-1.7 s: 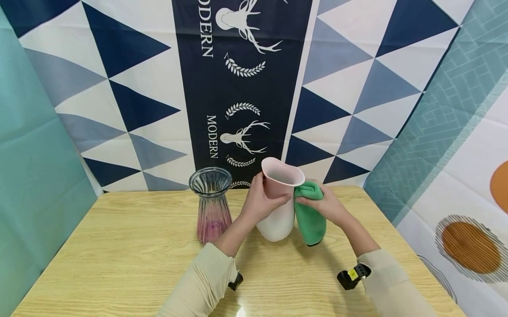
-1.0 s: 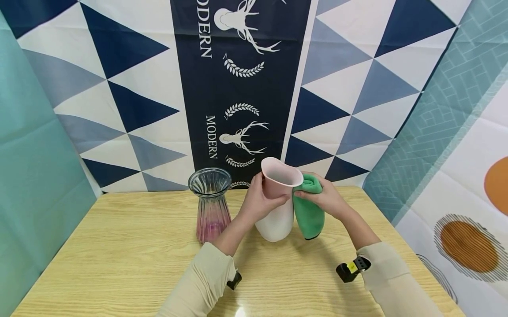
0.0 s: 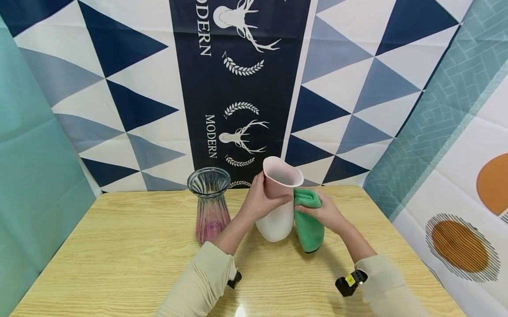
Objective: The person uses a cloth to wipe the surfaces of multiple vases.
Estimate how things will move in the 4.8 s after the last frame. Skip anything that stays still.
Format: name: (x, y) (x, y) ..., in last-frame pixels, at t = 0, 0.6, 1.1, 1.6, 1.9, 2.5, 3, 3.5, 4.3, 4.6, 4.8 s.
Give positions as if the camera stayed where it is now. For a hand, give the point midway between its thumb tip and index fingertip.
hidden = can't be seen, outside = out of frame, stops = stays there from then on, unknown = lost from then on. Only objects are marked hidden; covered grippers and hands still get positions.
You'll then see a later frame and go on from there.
green cloth: (309, 220) (309, 231) (309, 230) (309, 214) (309, 200) (309, 208) (309, 218) (308, 226) (311, 231) (309, 223) (309, 215)
right hand: (304, 198) (304, 208) (305, 205) (306, 188) (310, 177) (306, 184) (304, 194) (305, 203) (305, 207) (306, 199) (308, 191)

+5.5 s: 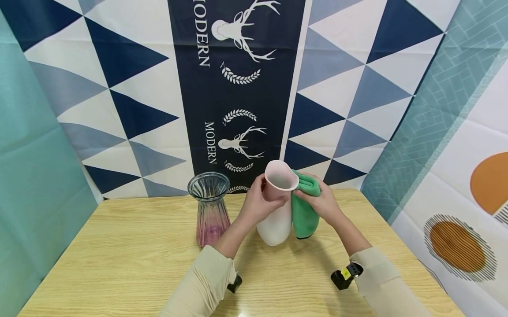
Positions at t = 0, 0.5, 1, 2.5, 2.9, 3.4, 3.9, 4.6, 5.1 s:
green cloth: (306, 205) (306, 212) (307, 220) (311, 216) (308, 208) (307, 210) (307, 216) (307, 229) (308, 226)
right hand: (305, 182) (304, 187) (303, 196) (310, 193) (308, 185) (306, 187) (305, 195) (306, 208) (307, 203)

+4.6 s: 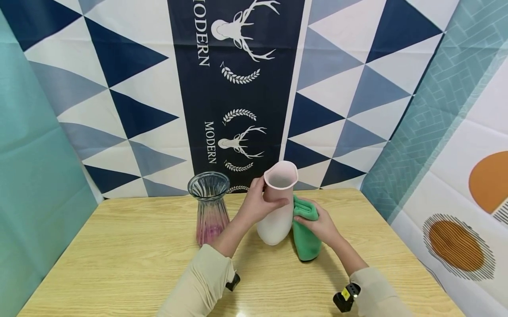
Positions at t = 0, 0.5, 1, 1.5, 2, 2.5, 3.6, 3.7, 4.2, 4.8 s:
green cloth: (306, 228) (307, 225) (307, 209) (307, 204) (306, 211) (307, 219) (310, 229) (309, 226) (310, 210) (310, 215)
right hand: (305, 207) (307, 202) (308, 186) (308, 180) (305, 187) (305, 197) (306, 207) (307, 204) (309, 186) (306, 192)

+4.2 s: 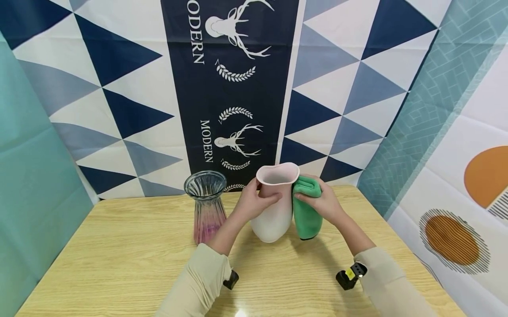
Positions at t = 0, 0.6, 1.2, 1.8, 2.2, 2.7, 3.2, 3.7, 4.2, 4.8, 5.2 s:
green cloth: (307, 208) (307, 213) (308, 218) (308, 224) (309, 230) (312, 233) (309, 214) (307, 212) (308, 218) (308, 226) (308, 230)
right hand: (306, 184) (304, 190) (304, 196) (304, 203) (303, 209) (303, 212) (306, 191) (304, 189) (304, 196) (304, 204) (303, 208)

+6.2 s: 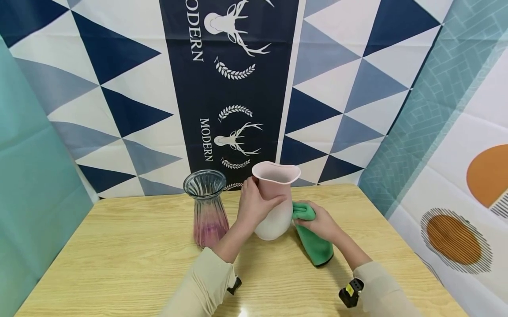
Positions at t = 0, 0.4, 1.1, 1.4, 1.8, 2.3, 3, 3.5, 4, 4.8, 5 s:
green cloth: (312, 234) (308, 213) (306, 210) (306, 214) (306, 218) (305, 227) (309, 234) (306, 229) (302, 214) (301, 212) (302, 218)
right hand: (304, 211) (306, 191) (302, 188) (302, 190) (301, 195) (301, 205) (300, 213) (300, 206) (298, 191) (296, 190) (297, 196)

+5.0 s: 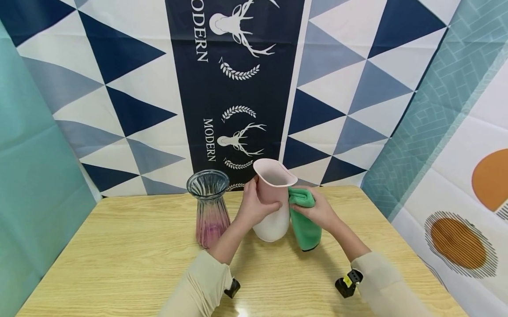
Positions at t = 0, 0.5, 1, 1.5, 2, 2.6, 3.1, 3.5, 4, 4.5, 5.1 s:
green cloth: (305, 219) (306, 229) (309, 235) (309, 236) (304, 225) (303, 209) (301, 212) (301, 215) (302, 219) (303, 226) (304, 233)
right hand: (300, 197) (301, 207) (300, 215) (298, 215) (299, 203) (300, 187) (296, 188) (297, 192) (298, 197) (298, 204) (298, 211)

